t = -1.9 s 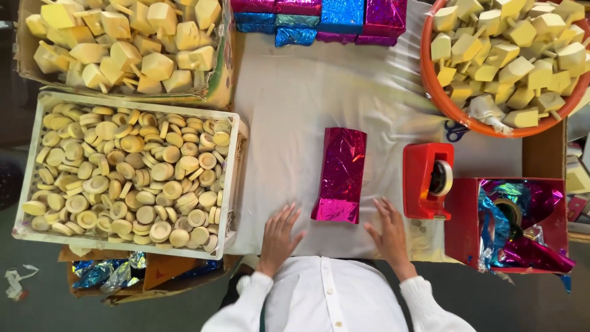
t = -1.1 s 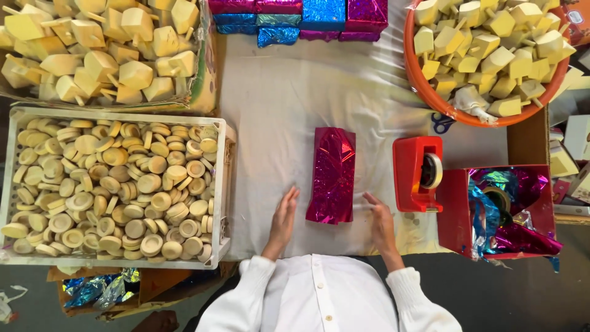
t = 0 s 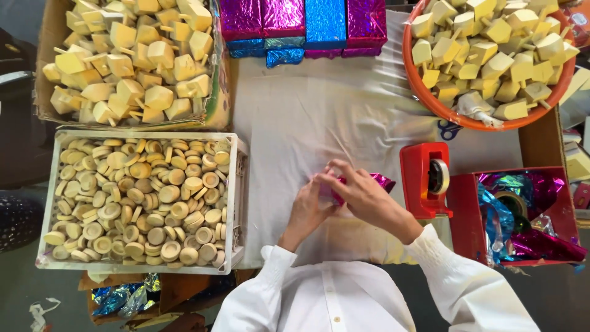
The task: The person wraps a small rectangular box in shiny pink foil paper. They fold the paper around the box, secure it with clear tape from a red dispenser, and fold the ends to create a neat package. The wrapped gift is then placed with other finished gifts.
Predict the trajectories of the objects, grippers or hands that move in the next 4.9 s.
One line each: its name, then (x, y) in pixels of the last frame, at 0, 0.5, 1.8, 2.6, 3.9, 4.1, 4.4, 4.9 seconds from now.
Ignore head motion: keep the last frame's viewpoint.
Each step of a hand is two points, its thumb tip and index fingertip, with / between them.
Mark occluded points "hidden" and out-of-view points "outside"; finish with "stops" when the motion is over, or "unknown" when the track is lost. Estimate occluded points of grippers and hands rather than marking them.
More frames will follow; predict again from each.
box wrapped in pink foil: (352, 188) (346, 192) (341, 197) (339, 191) stops
left hand: (337, 204)/(325, 171) (330, 205)/(326, 180) (332, 213)/(319, 194) (329, 200)/(326, 184) (330, 181)/(327, 165) (329, 183)/(331, 175) (328, 183)/(329, 173) (346, 197)/(327, 178)
right hand: (342, 197)/(319, 175) (398, 213)/(401, 206) (365, 200)/(364, 188) (358, 197)/(358, 183) (357, 184)/(360, 159) (357, 185)/(352, 173) (360, 184)/(354, 176) (360, 181)/(354, 170)

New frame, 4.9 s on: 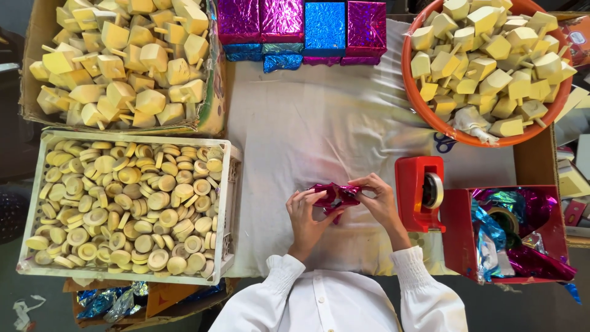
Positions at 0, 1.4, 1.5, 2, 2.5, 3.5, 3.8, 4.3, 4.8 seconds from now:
left hand: (341, 211)/(323, 192) (329, 210)/(319, 173) (325, 209)/(313, 184) (325, 203)/(321, 196) (328, 201)/(324, 194) (331, 198)/(319, 171) (330, 193)/(326, 178) (330, 197)/(329, 183) (325, 194)/(328, 183)
right hand: (355, 194)/(350, 183) (345, 199)/(349, 181) (346, 199)/(352, 180) (348, 202)/(357, 195) (350, 196)/(352, 192) (349, 196)/(354, 190) (349, 194)/(365, 177) (351, 198)/(352, 192) (350, 194)/(354, 178)

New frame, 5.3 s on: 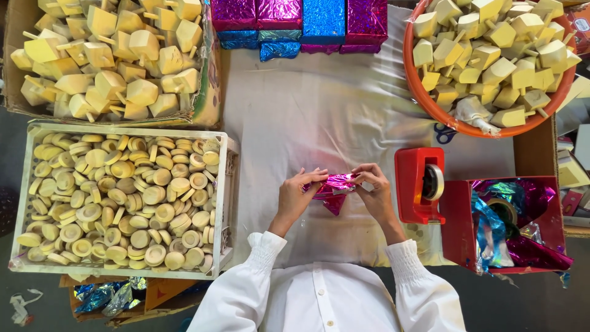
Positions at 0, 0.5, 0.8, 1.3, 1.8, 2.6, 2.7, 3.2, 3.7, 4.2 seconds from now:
box wrapped in pink foil: (333, 190) (336, 187) (338, 187) (338, 186) (339, 184) (338, 184) (337, 184) stops
left hand: (321, 181)/(325, 176) (330, 194)/(335, 176) (327, 191)/(334, 179) (327, 191)/(334, 176) (333, 191)/(335, 174) (329, 190)/(334, 177) (330, 189)/(334, 175) (327, 183)/(332, 173) (345, 192)/(330, 159) (341, 182)/(319, 156)
right hand: (352, 187)/(352, 181) (352, 184)/(349, 177) (355, 185)/(351, 175) (353, 184)/(351, 172) (355, 183)/(357, 168) (356, 181)/(351, 170) (357, 179)/(351, 169) (356, 187)/(351, 177) (355, 184)/(353, 178) (356, 190)/(357, 179)

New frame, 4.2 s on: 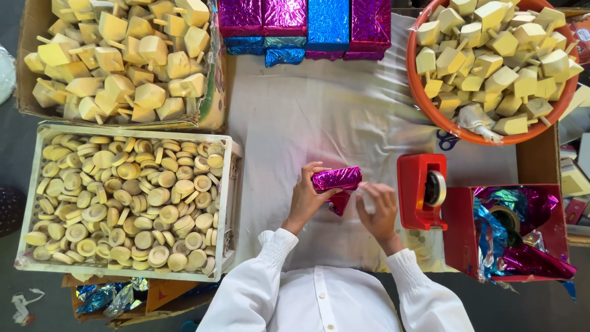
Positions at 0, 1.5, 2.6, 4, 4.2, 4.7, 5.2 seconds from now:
box wrapped in pink foil: (337, 185) (345, 179) (341, 197) (336, 197) stops
piece of clear tape: hidden hidden hidden hidden hidden (440, 202) (435, 224)
left hand: (340, 188)/(318, 162) (311, 168)/(288, 163) (328, 183)/(298, 171) (338, 190)/(308, 174) stops
right hand: (355, 196)/(356, 184) (377, 188)/(384, 178) (344, 178)/(350, 155) (432, 209)/(437, 207) (436, 209)/(442, 210) (443, 209)/(444, 205) (434, 229)/(442, 230)

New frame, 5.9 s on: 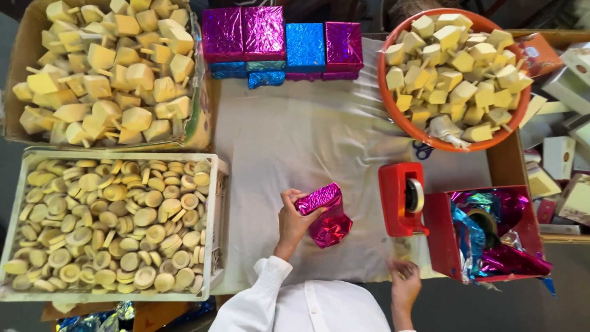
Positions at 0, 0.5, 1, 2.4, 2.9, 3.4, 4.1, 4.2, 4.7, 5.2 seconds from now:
box wrapped in pink foil: (324, 213) (322, 210) (322, 210) (318, 209) (347, 195) (327, 207) (330, 219) (331, 217) stops
piece of clear tape: (396, 258) (329, 209) (329, 206) hidden hidden hidden hidden hidden hidden hidden
left hand: (325, 207)/(296, 192) (325, 207)/(298, 192) (326, 206)/(299, 191) (312, 203)/(286, 191) (306, 205)/(300, 194) (315, 223)/(301, 193) (321, 231)/(317, 204) (322, 229)/(317, 203) (308, 237)/(296, 212) (306, 221)/(304, 219)
right hand: (389, 262)/(400, 262) (334, 209)/(341, 208) (334, 206)/(343, 206) (344, 217)/(345, 217) (335, 226)/(336, 214) (341, 218)/(348, 196) (341, 230)/(340, 202) (340, 228)/(340, 201) (342, 225)/(342, 199) (341, 223)/(342, 199)

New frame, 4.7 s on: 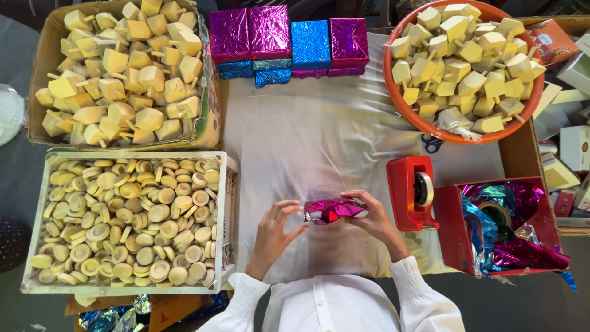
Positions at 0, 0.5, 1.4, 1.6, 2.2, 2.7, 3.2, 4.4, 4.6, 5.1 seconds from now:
box wrapped in pink foil: (334, 211) (335, 210) (341, 194) (337, 194) (336, 195) (334, 192) stops
left hand: (309, 231)/(297, 207) (307, 215)/(305, 214) (345, 207)/(341, 192) (359, 203)/(353, 189) (307, 206)/(306, 188) (312, 203)/(316, 187) (316, 199)/(315, 194) (324, 196)/(316, 183) (326, 194)/(308, 166) (323, 196)/(319, 190)
right hand: (343, 220)/(343, 195) (342, 218)/(343, 194) (345, 206)/(347, 182) (346, 205)/(348, 183) (347, 207)/(366, 186) (349, 207)/(354, 190) (346, 209)/(348, 189) (342, 199)/(349, 187) stops

